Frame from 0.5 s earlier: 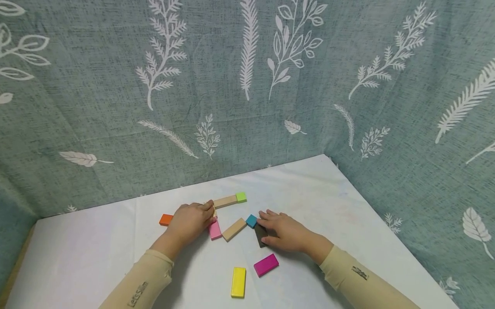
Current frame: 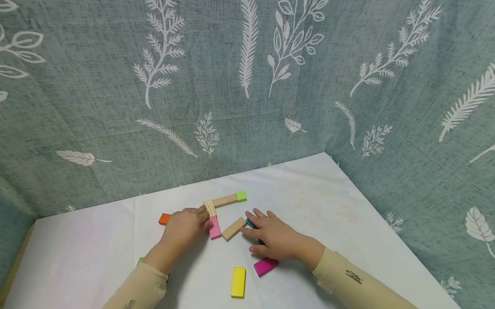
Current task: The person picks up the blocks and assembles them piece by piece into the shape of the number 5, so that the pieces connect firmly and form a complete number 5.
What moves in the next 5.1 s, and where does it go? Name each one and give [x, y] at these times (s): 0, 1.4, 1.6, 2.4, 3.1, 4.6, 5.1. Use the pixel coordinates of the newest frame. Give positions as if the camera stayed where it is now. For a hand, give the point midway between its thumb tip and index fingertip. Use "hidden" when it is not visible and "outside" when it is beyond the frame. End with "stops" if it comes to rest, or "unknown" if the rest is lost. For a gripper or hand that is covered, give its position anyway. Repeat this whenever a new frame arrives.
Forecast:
magenta rectangular block: [265, 266] [265, 266] [265, 266] [277, 259] [276, 258] [272, 256] [272, 254]
left hand: [205, 218] [231, 284] [218, 296] [208, 308] outside outside [210, 308]
right hand: [239, 239] [293, 261] [272, 271] [273, 262] [270, 261] stops

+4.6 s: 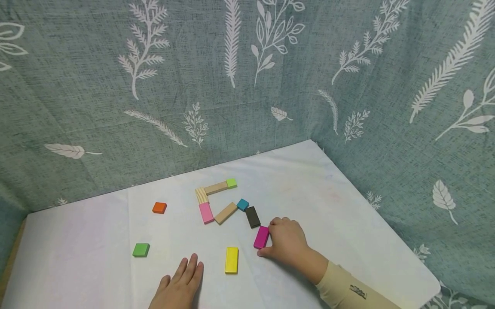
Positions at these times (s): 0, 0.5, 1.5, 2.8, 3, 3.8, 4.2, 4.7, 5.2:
left hand: [201, 290] [204, 286] [203, 285] [198, 208] [199, 207] [201, 206] [202, 207] [202, 208] [202, 202]
right hand: [258, 242] [258, 244] [257, 234] [249, 226] stops

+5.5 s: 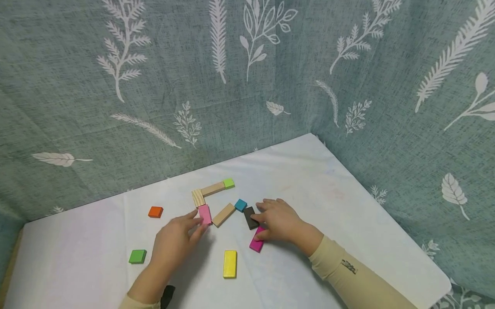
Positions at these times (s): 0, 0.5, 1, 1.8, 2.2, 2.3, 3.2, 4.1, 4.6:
yellow rectangular block: [230, 264] [230, 264] [231, 262] [234, 263] [244, 261] [244, 259] [245, 258] stops
left hand: [201, 225] [225, 271] [223, 268] [222, 264] [232, 262] [233, 260] [233, 259] stops

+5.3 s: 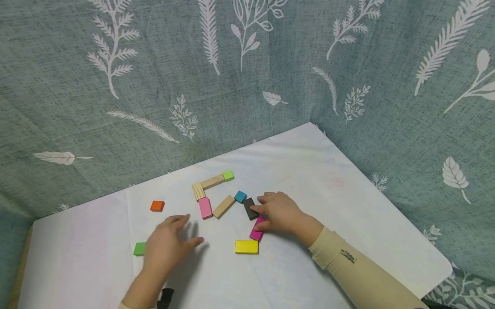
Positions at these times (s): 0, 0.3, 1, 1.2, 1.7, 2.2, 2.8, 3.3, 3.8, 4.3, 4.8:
green square block: [141, 249] [141, 249] [151, 246] [150, 246] [168, 238] [215, 247] [225, 251] stops
left hand: [190, 228] [133, 246] [147, 246] [145, 249] [162, 241] [207, 250] [217, 255] [218, 255] [182, 227] [148, 210] [153, 210]

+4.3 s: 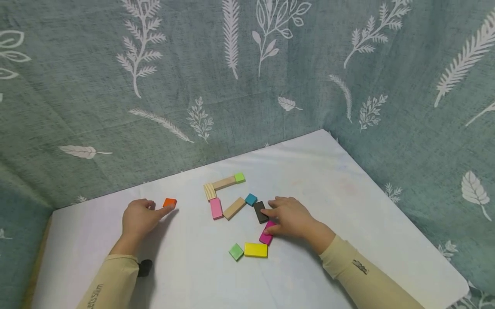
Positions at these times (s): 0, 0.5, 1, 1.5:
orange square block: [169, 203] [172, 203] [188, 217] [215, 238]
left hand: [162, 207] [167, 208] [185, 220] [209, 239]

